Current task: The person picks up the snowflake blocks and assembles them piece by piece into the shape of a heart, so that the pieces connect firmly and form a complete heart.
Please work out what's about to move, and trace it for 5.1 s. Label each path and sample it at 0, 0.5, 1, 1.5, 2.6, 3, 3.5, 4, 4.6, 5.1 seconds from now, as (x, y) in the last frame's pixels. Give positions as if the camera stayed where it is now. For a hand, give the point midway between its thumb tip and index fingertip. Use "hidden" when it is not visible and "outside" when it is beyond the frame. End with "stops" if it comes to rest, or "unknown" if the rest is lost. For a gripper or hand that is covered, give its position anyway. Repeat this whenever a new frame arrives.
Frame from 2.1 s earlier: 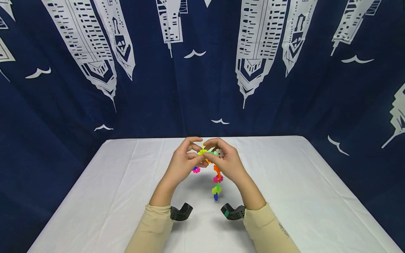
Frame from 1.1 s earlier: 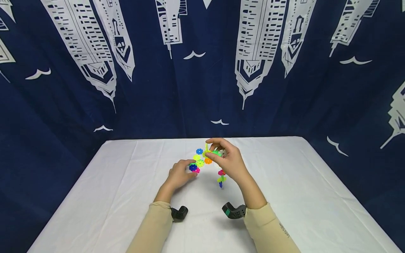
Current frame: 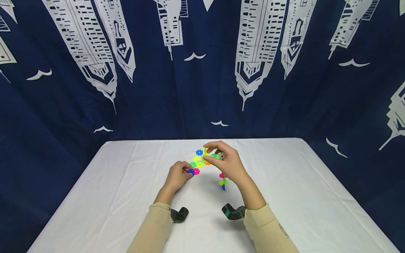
multicolored snowflake block chain: (218, 157) (217, 159) (217, 159) (217, 160) (217, 160) (217, 159) (221, 169) (219, 169) (220, 169) (223, 173)
dark blue snowflake block: (190, 171) (193, 151) (196, 148) (199, 150) (201, 151) (202, 150) (206, 145) (208, 143) (209, 143) (207, 146)
left hand: (197, 172) (199, 153) (201, 147) (203, 149) (207, 151) (206, 148) (198, 148) (201, 159) (203, 168) (203, 173)

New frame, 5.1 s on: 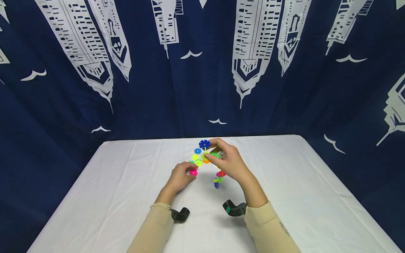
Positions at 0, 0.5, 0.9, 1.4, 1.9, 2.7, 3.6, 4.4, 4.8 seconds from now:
multicolored snowflake block chain: (221, 171) (223, 171) (222, 168) (221, 169) (223, 171) (220, 166) stops
pink snowflake block: (193, 172) (190, 173) (193, 168) (194, 157) (195, 149) (198, 151) (201, 151) stops
left hand: (201, 172) (201, 173) (201, 170) (202, 158) (203, 147) (206, 149) (210, 150) (210, 149) (200, 143)

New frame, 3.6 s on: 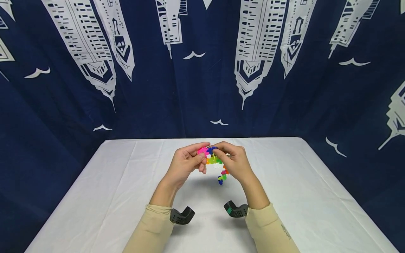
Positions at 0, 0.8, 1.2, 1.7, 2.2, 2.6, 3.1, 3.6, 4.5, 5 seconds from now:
multicolored snowflake block chain: (221, 164) (221, 163) (223, 165) (221, 167) (222, 168) (223, 168) (224, 168) (225, 169) (227, 167) (228, 169)
green snowflake block: (192, 163) (192, 163) (192, 163) (192, 163) (192, 164) (191, 169) (188, 171) (191, 165) (200, 149) (200, 150)
left hand: (211, 150) (212, 150) (202, 144) (199, 155) (197, 162) (199, 167) (195, 170) (197, 166) (205, 149) (206, 149)

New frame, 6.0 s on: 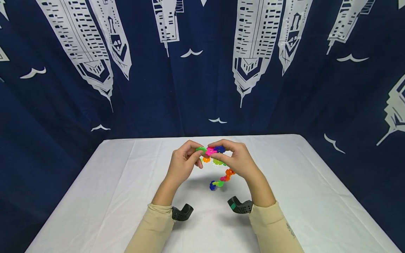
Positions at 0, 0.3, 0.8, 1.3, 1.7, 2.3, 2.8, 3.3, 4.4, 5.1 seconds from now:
dark blue snowflake block: (220, 150) (219, 149) (220, 148) (219, 150) (218, 149) (218, 150) (217, 150) (217, 148) (226, 146) (229, 146)
pink snowflake block: (211, 152) (210, 152) (211, 150) (210, 152) (210, 152) (209, 153) (209, 151) (208, 149) (218, 145) (221, 144)
green snowflake block: (201, 150) (201, 150) (201, 149) (201, 149) (200, 149) (199, 150) (200, 148) (199, 146) (210, 142) (213, 142)
right hand: (213, 152) (214, 152) (214, 152) (213, 152) (212, 152) (212, 154) (211, 152) (209, 149) (217, 144) (220, 142)

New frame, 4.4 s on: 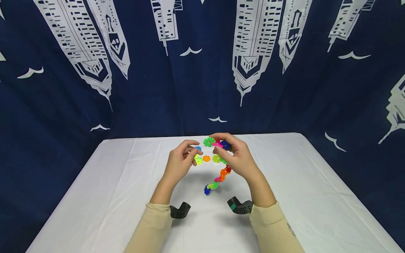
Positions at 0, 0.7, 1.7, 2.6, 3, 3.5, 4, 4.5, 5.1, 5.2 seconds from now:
green snowflake block: (209, 142) (213, 141) (212, 142) (210, 144) (210, 144) (209, 147) (208, 149) stops
neon yellow snowflake block: (199, 161) (199, 161) (191, 172) (190, 174) (189, 159) (193, 151) (197, 149) stops
left hand: (203, 148) (206, 158) (198, 174) (197, 176) (197, 161) (201, 148) (205, 148) stops
right hand: (217, 143) (220, 141) (219, 143) (217, 144) (217, 145) (214, 148) (213, 149) stops

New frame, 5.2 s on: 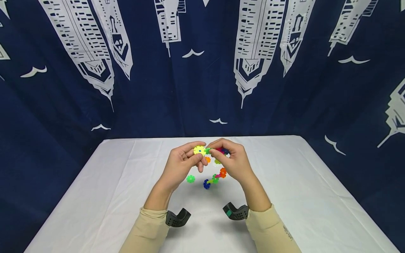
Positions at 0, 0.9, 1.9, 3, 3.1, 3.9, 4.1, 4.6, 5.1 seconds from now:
pink snowflake block: (220, 150) (219, 151) (222, 148) (221, 151) (222, 152) (224, 155) stops
green snowflake block: (208, 151) (209, 151) (214, 146) (213, 148) (213, 149) (216, 154) stops
neon yellow snowflake block: (199, 150) (201, 151) (205, 147) (204, 148) (205, 148) (207, 154) stops
green snowflake block: (190, 179) (190, 179) (190, 179) (191, 179) (191, 178) (192, 153) (192, 151) (197, 150) (199, 153)
left hand: (209, 150) (211, 151) (203, 157) (197, 180) (197, 179) (198, 154) (199, 151) (204, 148) (206, 153)

